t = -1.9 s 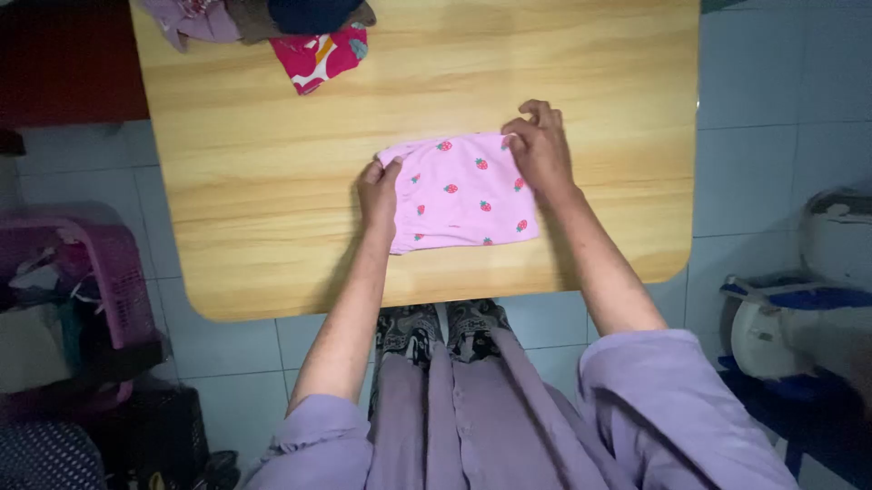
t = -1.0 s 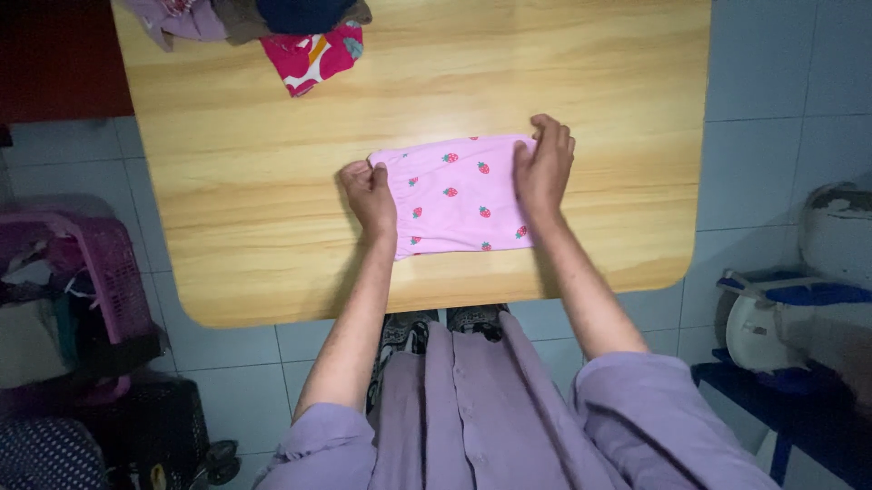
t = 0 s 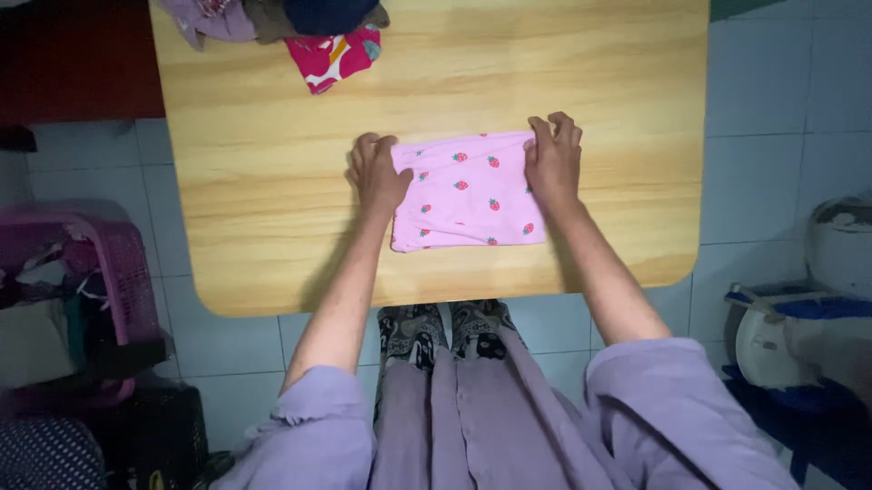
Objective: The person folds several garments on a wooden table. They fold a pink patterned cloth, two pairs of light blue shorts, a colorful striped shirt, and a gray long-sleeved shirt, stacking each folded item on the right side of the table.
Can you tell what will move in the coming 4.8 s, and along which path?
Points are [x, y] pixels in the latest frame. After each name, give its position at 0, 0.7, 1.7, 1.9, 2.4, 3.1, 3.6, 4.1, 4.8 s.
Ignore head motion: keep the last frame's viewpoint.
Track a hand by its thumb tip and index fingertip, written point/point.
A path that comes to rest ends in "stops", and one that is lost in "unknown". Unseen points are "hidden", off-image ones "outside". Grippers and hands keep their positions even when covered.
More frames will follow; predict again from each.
pink strawberry-print cloth: [466, 191] [459, 174] [458, 180] [463, 179] [476, 184] [492, 184] [503, 183] [533, 165] outside
left hand: [409, 176]/[394, 144] [398, 228]/[414, 222] [408, 185]/[386, 160] [413, 209]/[383, 185] [472, 196]/[452, 163] [470, 181]/[468, 147] [476, 198]/[456, 163] [536, 166]/[535, 148] outside
right hand: [528, 141]/[531, 122] [541, 217]/[533, 211] [526, 155]/[530, 146] [448, 195]/[450, 182] [502, 171]/[483, 165] [497, 173]/[496, 149] [530, 182]/[548, 161] [557, 164]/[532, 167] outside

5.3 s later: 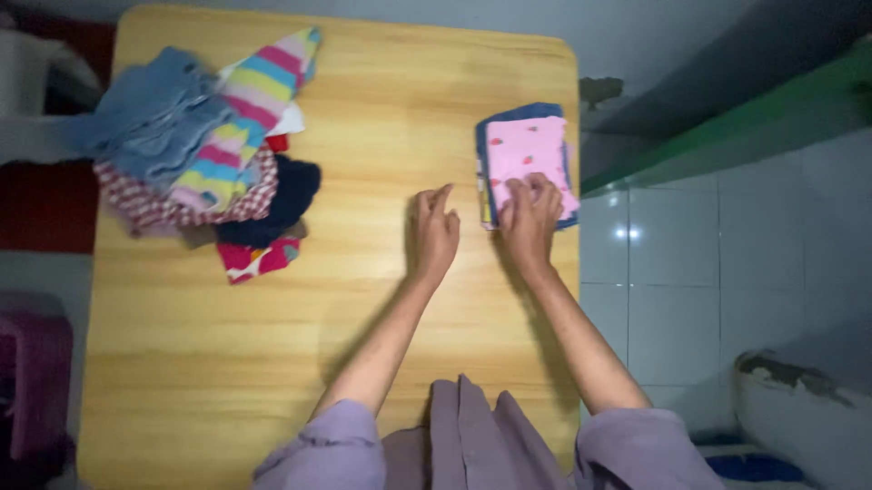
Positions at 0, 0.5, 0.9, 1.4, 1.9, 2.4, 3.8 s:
pink strawberry-print cloth: [527, 163] [514, 205] stops
light blue cuffed denim shorts: [153, 116] [153, 116] [153, 116] [153, 116] [153, 116] [184, 83] [422, 317]
light blue elastic-waist shorts: hidden hidden [220, 124] [203, 113] [239, 144] [217, 168] [217, 168]
left hand: [452, 215]/[449, 187] [257, 191]/[239, 165] [250, 183]/[230, 152] [245, 169]/[234, 147] [218, 162]/[181, 134] [231, 157]/[199, 125] [382, 319]/[363, 302]
right hand: [509, 206]/[510, 184] [288, 177]/[285, 161] [251, 149]/[242, 125] [227, 137]/[229, 116] [282, 183]/[286, 165] [256, 108]/[253, 98] [498, 332]/[505, 312]

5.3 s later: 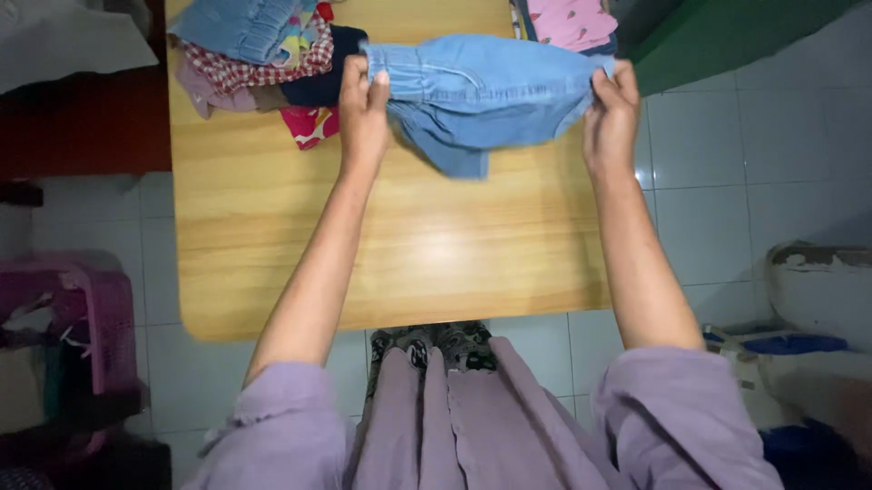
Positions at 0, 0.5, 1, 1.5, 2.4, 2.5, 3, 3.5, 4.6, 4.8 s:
light blue cuffed denim shorts: [484, 98] [442, 163] [441, 193] [439, 210] [446, 200] [446, 192] [437, 177] [435, 181] [444, 174] [444, 174]
left hand: [384, 80]/[380, 74] [401, 221]/[389, 217] [381, 241]/[368, 225] [377, 209]/[363, 219] [372, 167]/[364, 170] [372, 160]/[360, 162] [355, 141]/[352, 144] [424, 163]/[412, 133] [400, 159]/[390, 129] [401, 165]/[394, 139]
right hand: [598, 82]/[598, 83] [513, 206]/[519, 214] [518, 247]/[523, 252] [466, 167]/[482, 143] [498, 147]/[503, 146] [493, 124]/[503, 132] [479, 78]/[489, 77] [497, 118]/[503, 94] [435, 143]/[435, 142] [494, 117]/[497, 116]

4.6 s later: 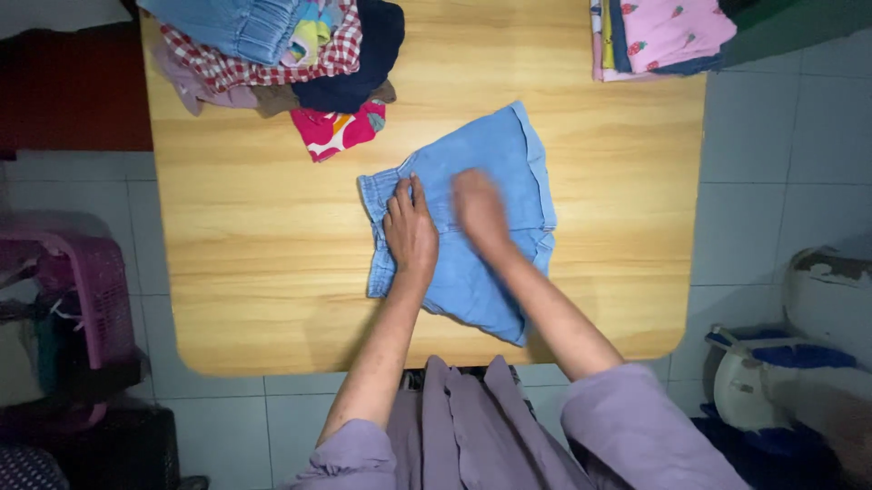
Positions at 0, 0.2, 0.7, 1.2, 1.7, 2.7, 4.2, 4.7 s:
light blue cuffed denim shorts: [466, 226] [466, 226] [466, 226] [486, 221] [507, 241] [477, 243] [474, 240] [482, 259]
left hand: [421, 207]/[412, 174] [422, 216]/[416, 187] [441, 275]/[437, 247] [482, 318]/[498, 297] [488, 276]/[491, 255] [401, 312]/[413, 282] [405, 262]/[392, 261] [402, 297]/[388, 284]
right hand: [460, 188]/[461, 187] [533, 171]/[537, 170] [526, 252]/[525, 246] [566, 264]/[568, 269] [525, 264]/[529, 261] [558, 321]/[551, 295] [537, 268]/[536, 251] [549, 291]/[571, 264]

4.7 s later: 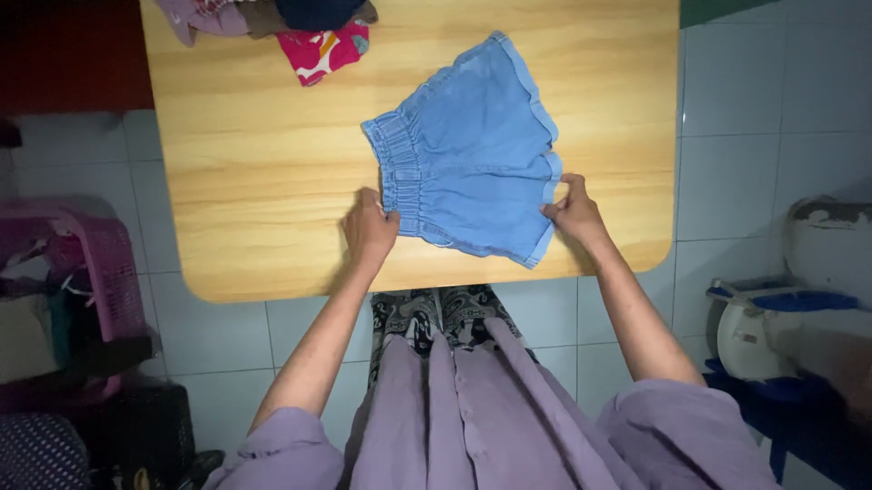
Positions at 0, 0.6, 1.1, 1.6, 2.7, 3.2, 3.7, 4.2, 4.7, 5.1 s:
light blue cuffed denim shorts: [470, 161] [473, 134] [473, 134] [473, 134] [487, 160] [509, 95] [481, 164] [483, 164] [486, 169] [504, 181]
left hand: [392, 214]/[378, 202] [426, 157]/[412, 121] [428, 152]/[413, 115] [429, 164]/[427, 133] [415, 143]/[388, 136] [412, 158]/[402, 137] [403, 205]/[392, 201] [401, 161]/[396, 169] [409, 180]/[405, 169] [448, 154]/[470, 111]
right hand: [540, 206]/[563, 181] [435, 119]/[435, 112] [461, 124]/[462, 119] [442, 173]/[444, 170] [571, 159]/[574, 163] [590, 141]/[604, 139] [558, 218]/[566, 205] [545, 112]/[549, 110] [549, 200]/[553, 206] [551, 165]/[561, 141]

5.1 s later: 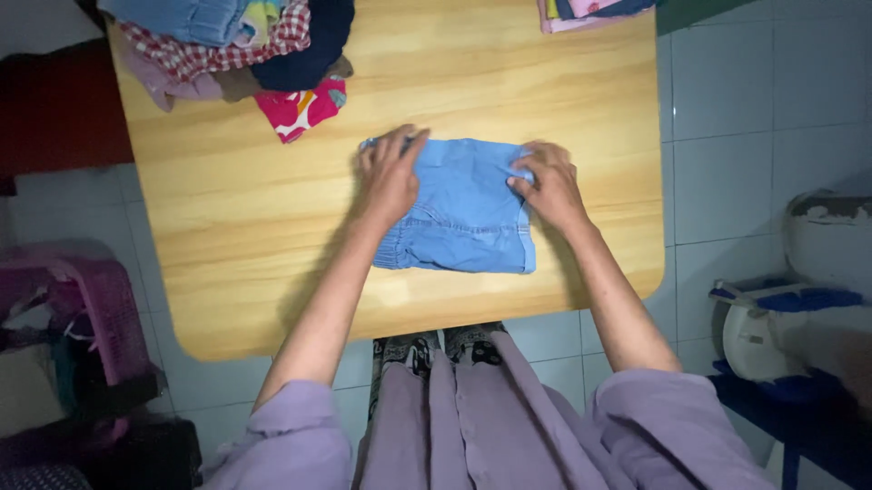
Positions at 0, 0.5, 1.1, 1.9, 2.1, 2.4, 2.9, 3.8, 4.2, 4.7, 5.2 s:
light blue cuffed denim shorts: [454, 204] [457, 205] [430, 194] [430, 194] [430, 194] [430, 194] [430, 194] [430, 194] [434, 217] [460, 265] [430, 218]
left hand: [408, 179]/[424, 136] [421, 156]/[417, 140] [409, 234]/[403, 201] [408, 272]/[412, 257] [429, 260]/[444, 234] [437, 264]/[442, 245] [419, 169]/[400, 135] [424, 250]/[418, 214] [390, 260]/[403, 237] [370, 241]/[377, 211] [420, 218]/[424, 194]
right hand: [509, 182]/[517, 159] [520, 163]/[532, 159] [490, 189]/[495, 170] [512, 254]/[504, 244] [479, 215]/[465, 195] [480, 170]/[477, 146] [470, 139]/[472, 139] [468, 212]/[467, 200] [519, 257]/[512, 235] [568, 189]/[569, 168] [476, 183]/[477, 184]

